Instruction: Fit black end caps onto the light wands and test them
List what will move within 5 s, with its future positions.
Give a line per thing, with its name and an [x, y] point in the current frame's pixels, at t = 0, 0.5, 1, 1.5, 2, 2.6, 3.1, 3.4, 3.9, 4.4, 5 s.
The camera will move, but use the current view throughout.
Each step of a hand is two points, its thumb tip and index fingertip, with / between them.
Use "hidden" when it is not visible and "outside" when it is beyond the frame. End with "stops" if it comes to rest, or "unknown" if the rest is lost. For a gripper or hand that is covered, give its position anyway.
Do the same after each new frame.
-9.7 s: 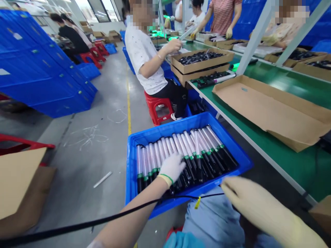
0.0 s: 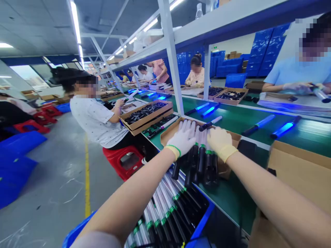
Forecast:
first bunch of light wands: [199, 152] [199, 150] [196, 151] [193, 143] [191, 144] [192, 141] [191, 140] [195, 140] [196, 141] [199, 144] [203, 144]
right hand: [208, 134]/[208, 130] [210, 124]/[206, 117] [212, 124]/[210, 123] [225, 167]/[211, 165] [210, 171]/[202, 159] [213, 161]/[213, 159] [193, 149]/[181, 142] [198, 155]/[193, 156] [224, 162]/[209, 157] [245, 159]/[234, 155] [236, 164]/[222, 152]

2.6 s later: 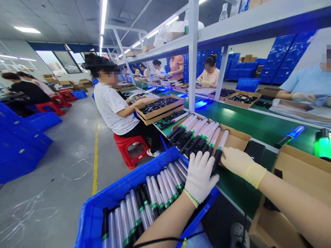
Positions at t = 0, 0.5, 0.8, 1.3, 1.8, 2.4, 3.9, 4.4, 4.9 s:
first bunch of light wands: [199, 138] [198, 136] [202, 136] [204, 138] [209, 142] [210, 143] [196, 138] stops
second bunch of light wands: hidden hidden hidden hidden hidden hidden [142, 205] [195, 139] [211, 146]
left hand: [216, 176]/[214, 159] [188, 137]/[187, 135] [193, 142]/[190, 138] [204, 152]/[204, 148] [237, 170]/[233, 167] [184, 140]/[182, 136] [147, 208]/[150, 200] [198, 141]/[197, 141] [198, 143]/[195, 142]
right hand: [221, 154]/[222, 154] [202, 143]/[192, 135] [208, 148]/[202, 148] [232, 157]/[217, 151] [253, 156]/[242, 152] [244, 160]/[231, 148] [144, 207]/[146, 203] [191, 137]/[188, 139] [207, 143]/[210, 140]

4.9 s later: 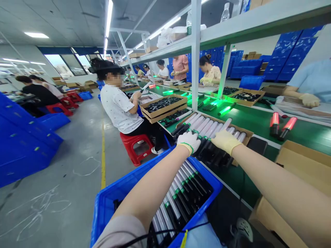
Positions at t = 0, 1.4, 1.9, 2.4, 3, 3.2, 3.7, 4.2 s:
second bunch of light wands: [213, 141] [203, 140] [203, 140] [203, 140] [203, 140] [203, 140] hidden hidden
third bunch of light wands: [124, 229] [124, 229] [123, 238] [128, 235] [116, 229] [126, 191] [221, 148] [227, 146]
left hand: [201, 139]/[198, 138] [140, 233]/[136, 231] [134, 238]/[128, 238] [138, 236]/[138, 237] [137, 226]/[141, 221] [145, 201]/[147, 186] unknown

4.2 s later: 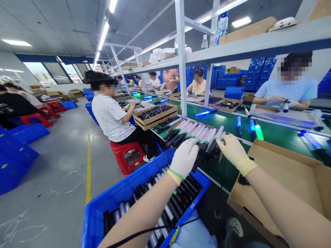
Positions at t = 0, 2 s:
left hand: [196, 148]/[198, 143] [185, 146]/[185, 140]
right hand: [214, 143]/[216, 141] [218, 135]/[208, 136]

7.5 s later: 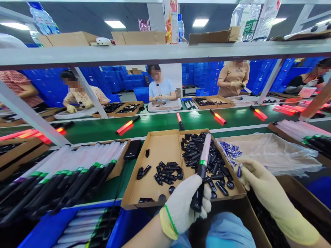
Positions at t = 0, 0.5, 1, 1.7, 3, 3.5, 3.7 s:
light wand with open battery slot: [203, 165] [184, 170] [195, 170] [210, 171] [207, 180] hidden hidden
small blue battery: [239, 170] [182, 198] hidden hidden hidden hidden hidden
small blue battery: hidden hidden hidden hidden [250, 156] [201, 214] [174, 229]
left hand: [198, 176]/[208, 190] [185, 183]/[198, 200] unknown
right hand: [239, 164]/[235, 162] [190, 204]/[185, 201] [223, 190]/[212, 180] [246, 162]/[241, 161] [245, 157]/[251, 161] [203, 215]/[199, 206] [179, 232]/[173, 215]

